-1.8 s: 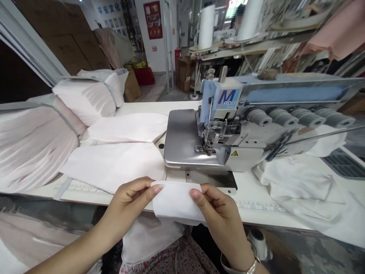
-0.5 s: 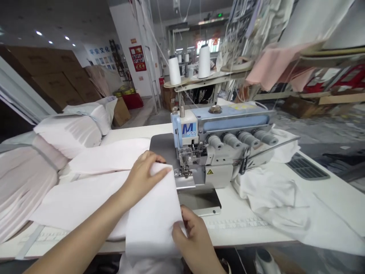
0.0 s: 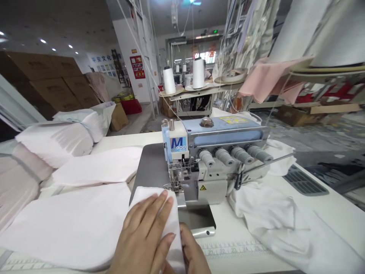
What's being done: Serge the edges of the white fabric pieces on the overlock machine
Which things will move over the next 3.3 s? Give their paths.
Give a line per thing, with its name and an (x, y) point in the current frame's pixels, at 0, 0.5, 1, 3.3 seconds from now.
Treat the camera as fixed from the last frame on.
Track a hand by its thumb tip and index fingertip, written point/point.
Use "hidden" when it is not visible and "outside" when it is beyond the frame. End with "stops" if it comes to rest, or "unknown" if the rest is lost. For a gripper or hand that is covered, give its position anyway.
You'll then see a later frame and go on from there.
white fabric piece: (157, 228) (160, 234) (152, 227) (153, 200)
left hand: (168, 226)/(175, 198) (171, 198)/(174, 187) (137, 220)/(142, 219) (137, 203)/(139, 180)
right hand: (162, 260)/(165, 234) (175, 248)/(168, 224) (165, 260)/(168, 225) unknown

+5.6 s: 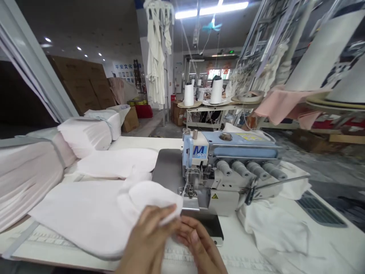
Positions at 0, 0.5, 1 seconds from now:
white fabric piece: (149, 207) outside (166, 221)
left hand: (172, 233)/(189, 212) (164, 244)/(163, 230) (177, 213)/(189, 196)
right hand: (195, 228)/(183, 221) (205, 235)/(196, 229) (187, 219)/(177, 232)

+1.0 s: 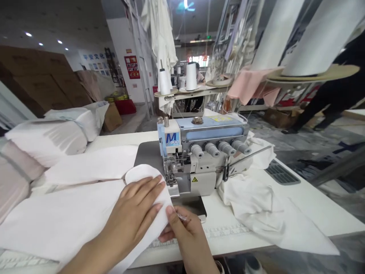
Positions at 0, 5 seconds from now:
white fabric piece: (145, 213) (164, 258)
right hand: (166, 206)/(158, 221) (166, 216)/(172, 222)

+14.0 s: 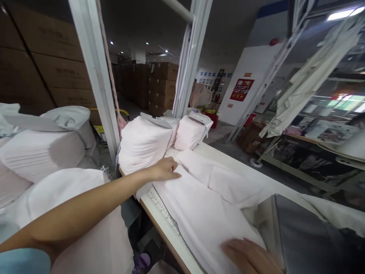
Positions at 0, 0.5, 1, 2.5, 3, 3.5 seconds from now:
white fabric piece: (208, 217) (200, 209) (206, 215) hidden hidden hidden
left hand: (180, 175)/(173, 172) (167, 167)/(165, 166) (169, 178)/(170, 176) unknown

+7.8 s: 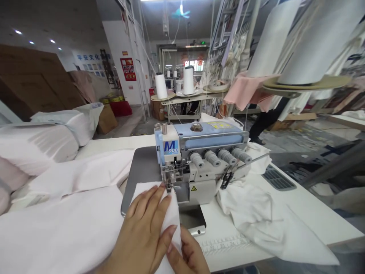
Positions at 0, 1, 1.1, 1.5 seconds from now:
white fabric piece: (153, 225) (150, 259) (150, 259) (151, 247)
left hand: (169, 222)/(173, 197) outside outside outside

